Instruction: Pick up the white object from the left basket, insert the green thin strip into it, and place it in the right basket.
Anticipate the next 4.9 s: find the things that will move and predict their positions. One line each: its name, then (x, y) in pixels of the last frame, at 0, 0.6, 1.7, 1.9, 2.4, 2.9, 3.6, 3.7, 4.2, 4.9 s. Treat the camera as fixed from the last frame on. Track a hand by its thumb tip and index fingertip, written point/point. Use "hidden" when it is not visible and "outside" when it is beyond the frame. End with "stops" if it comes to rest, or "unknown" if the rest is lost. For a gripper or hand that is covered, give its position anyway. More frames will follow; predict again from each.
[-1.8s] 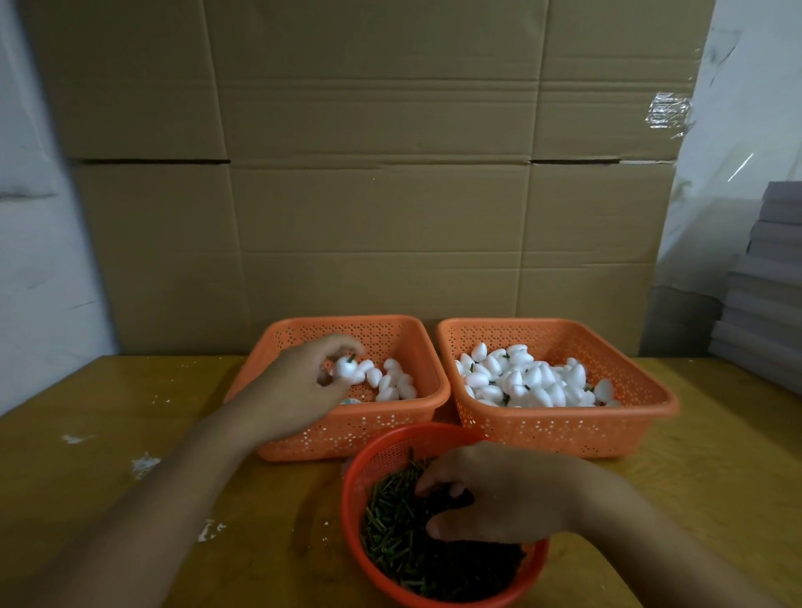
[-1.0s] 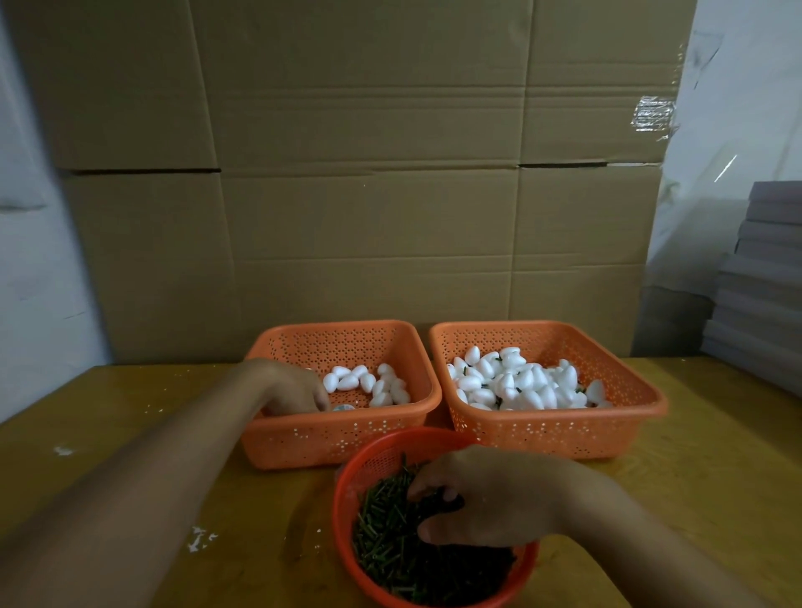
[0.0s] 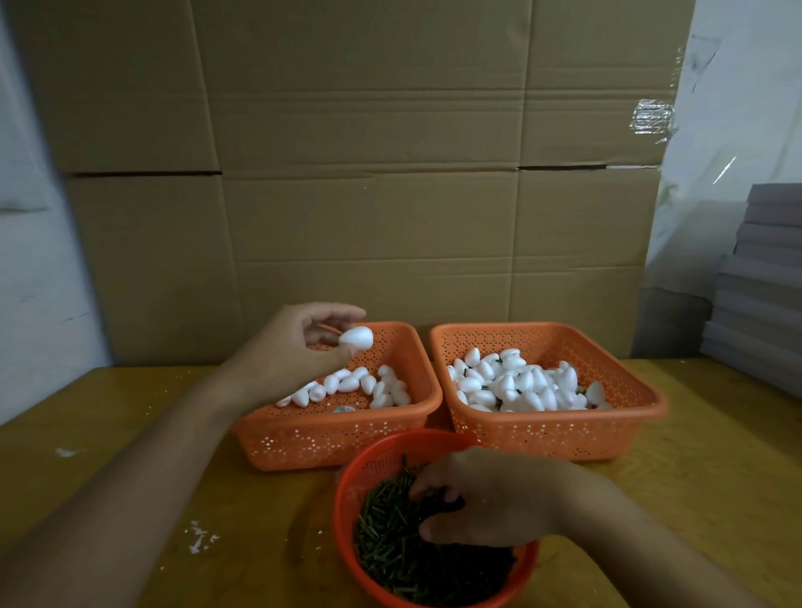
white foam bud: (356, 338) (386, 362) (372, 336) (361, 331) (376, 350) (368, 346) (398, 370) (396, 369) (403, 372) (409, 379)
thin green stem: hidden hidden hidden hidden hidden hidden (447, 368) (445, 367) (436, 369) (431, 374)
left hand: (359, 349)/(367, 315) (395, 383)/(399, 351) (361, 304)/(398, 337) (349, 305)/(384, 339) (365, 320)/(397, 346) (354, 309)/(389, 346) (402, 374)/(404, 347) (398, 374)/(403, 344) (407, 378)/(406, 345) (411, 388)/(410, 358)
right hand: (417, 520)/(401, 483) (417, 520)/(401, 486) (418, 519)/(400, 484) (418, 521)/(402, 487) (416, 501)/(392, 478) (434, 480)/(419, 485) (461, 374)/(460, 369) (462, 369)/(460, 375) (455, 360)/(449, 374) (436, 370)/(428, 382)

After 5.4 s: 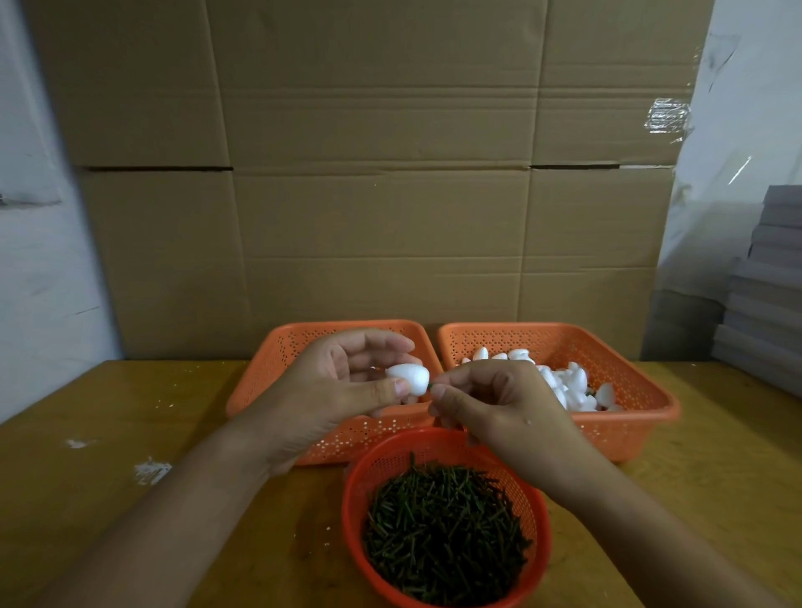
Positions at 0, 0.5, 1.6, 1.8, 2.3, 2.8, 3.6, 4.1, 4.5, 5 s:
white foam bud: (409, 379) (430, 371) (421, 364) (421, 366) (417, 363) (490, 351) hidden hidden hidden hidden
left hand: (415, 385)/(417, 346) (428, 386)/(423, 348) (418, 362)/(429, 354) (417, 366)/(425, 357) (415, 369)/(415, 352) (386, 355)/(389, 340) unknown
right hand: (432, 386)/(427, 406) (414, 400)/(426, 420) (414, 395)/(403, 418) (412, 397)/(402, 422) (416, 391)/(409, 414) (502, 359)/(513, 396) unknown

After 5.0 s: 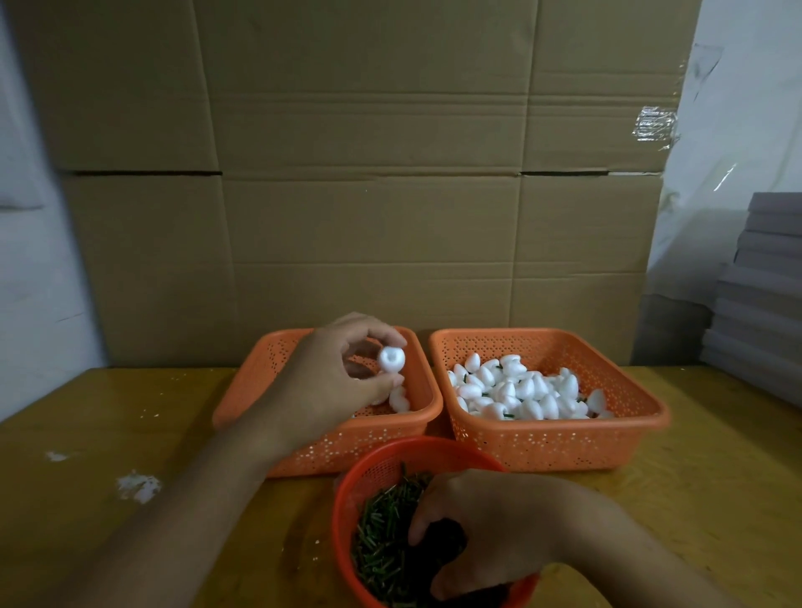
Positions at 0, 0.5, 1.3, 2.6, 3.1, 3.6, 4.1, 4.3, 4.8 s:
white foam bud: (391, 359) (396, 373) (391, 367) (391, 382) (392, 383) (397, 386) (402, 384) stops
thin green stem: hidden hidden hidden hidden (432, 407) (431, 382) (431, 380) (430, 382) hidden
left hand: (402, 380)/(407, 350) (412, 385)/(415, 351) (392, 361)/(406, 361) (389, 359)/(408, 375) (394, 373)/(410, 369) (404, 398)/(408, 367) (419, 402)/(410, 366) (418, 403)/(412, 370) (423, 405)/(414, 372)
right hand: (424, 573)/(396, 529) (423, 567)/(399, 529) (415, 546)/(402, 526) (420, 525)/(411, 530) (439, 394)/(439, 421) (448, 373)/(446, 385) (445, 368)/(441, 387) (442, 372)/(436, 391) (429, 382)/(423, 402)

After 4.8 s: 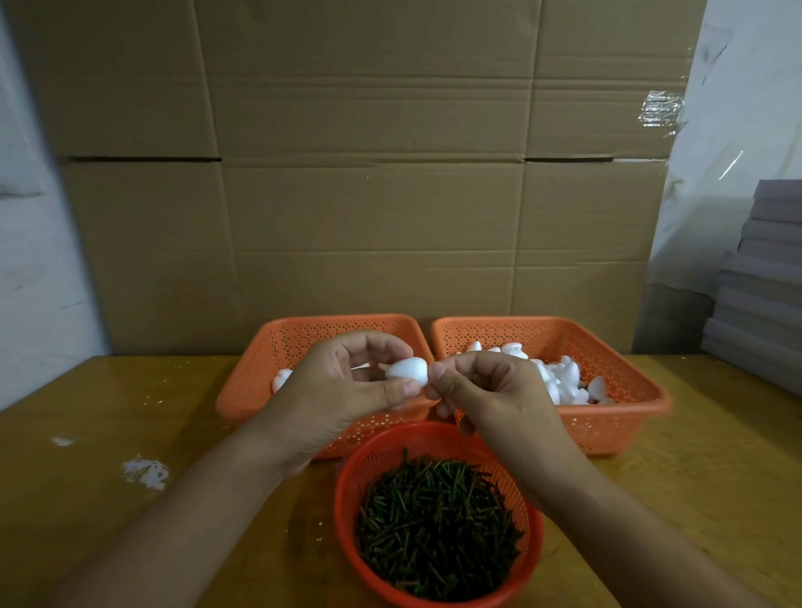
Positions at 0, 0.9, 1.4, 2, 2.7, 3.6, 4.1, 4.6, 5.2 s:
white foam bud: (407, 372) (418, 360) (414, 363) (413, 354) (411, 355) hidden hidden hidden hidden
left hand: (426, 389)/(417, 357) (429, 379)/(420, 344) (419, 370)/(423, 354) (408, 368)/(417, 341) (414, 366)/(413, 336) (341, 340)/(349, 326) (394, 375)/(408, 368) (400, 390)/(397, 401) (386, 390)/(390, 395)
right hand: (431, 367)/(426, 386) (401, 389)/(409, 410) (410, 392)/(406, 416) (407, 386)/(398, 400) (411, 384)/(403, 402) (447, 413)/(433, 414) (429, 572)/(392, 519) (410, 550)/(368, 502) (427, 562)/(388, 518)

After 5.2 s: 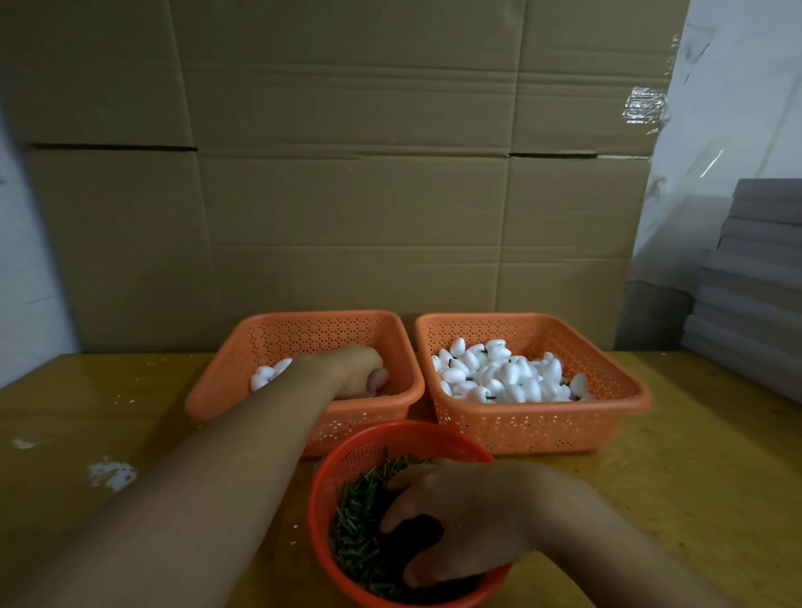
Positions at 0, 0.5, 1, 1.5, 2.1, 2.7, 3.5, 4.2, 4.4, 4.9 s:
white foam bud: hidden (371, 347) (367, 388) (363, 388) (361, 372) (356, 357) (344, 343) (374, 366) (376, 369) (382, 376)
thin green stem: hidden hidden hidden hidden hidden hidden hidden (417, 354) (406, 361) (404, 370)
left hand: (367, 387)/(371, 393) (375, 359)/(389, 334) (381, 409)/(378, 377) (366, 411)/(372, 375) (380, 392)/(373, 366) (368, 359)/(383, 348) (335, 327)/(362, 341) (375, 376)/(377, 349) (382, 377)/(378, 351) (382, 388)/(381, 361)
right hand: (403, 565)/(365, 519) (391, 494)/(369, 479) (404, 452)/(396, 458) (399, 486)/(386, 483) (398, 486)/(379, 484) (396, 488)/(378, 485) (391, 493)/(377, 490) (433, 352)/(424, 354) (423, 356)/(412, 357) (410, 366)/(398, 375)

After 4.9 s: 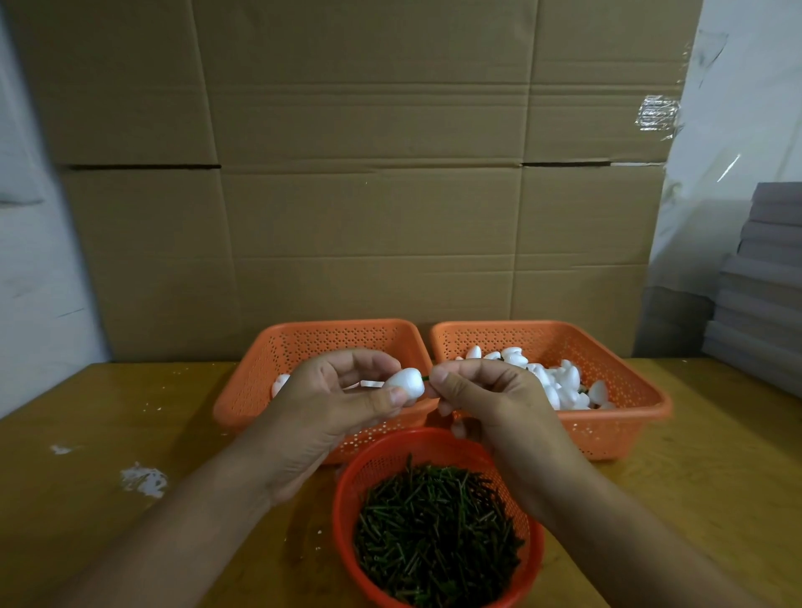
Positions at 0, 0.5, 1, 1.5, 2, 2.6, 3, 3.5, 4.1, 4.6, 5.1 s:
white foam bud: (405, 385) (402, 392) (395, 375) (408, 375) (407, 378) (405, 382) (401, 372) (504, 326) (595, 383) stops
thin green stem: (426, 379) (423, 387) (414, 394) (405, 401) hidden hidden hidden (510, 341) hidden hidden hidden
left hand: (405, 396)/(403, 370) (411, 409)/(405, 378) (403, 381)/(391, 344) (409, 384)/(405, 358) (414, 392)/(414, 362) (405, 391)/(421, 375) (392, 391)/(414, 367) (380, 376)/(381, 355) (342, 355)/(355, 339) (378, 379)/(392, 368) (368, 400)/(378, 405)
right hand: (433, 375)/(420, 383) (428, 382)/(419, 397) (410, 396)/(405, 409) (394, 414)/(394, 426) (390, 417)/(398, 430) (385, 421)/(384, 439) (390, 412)/(387, 423) (500, 352)/(495, 358) (436, 439)/(422, 440) (416, 532)/(400, 508) (422, 536)/(398, 509)

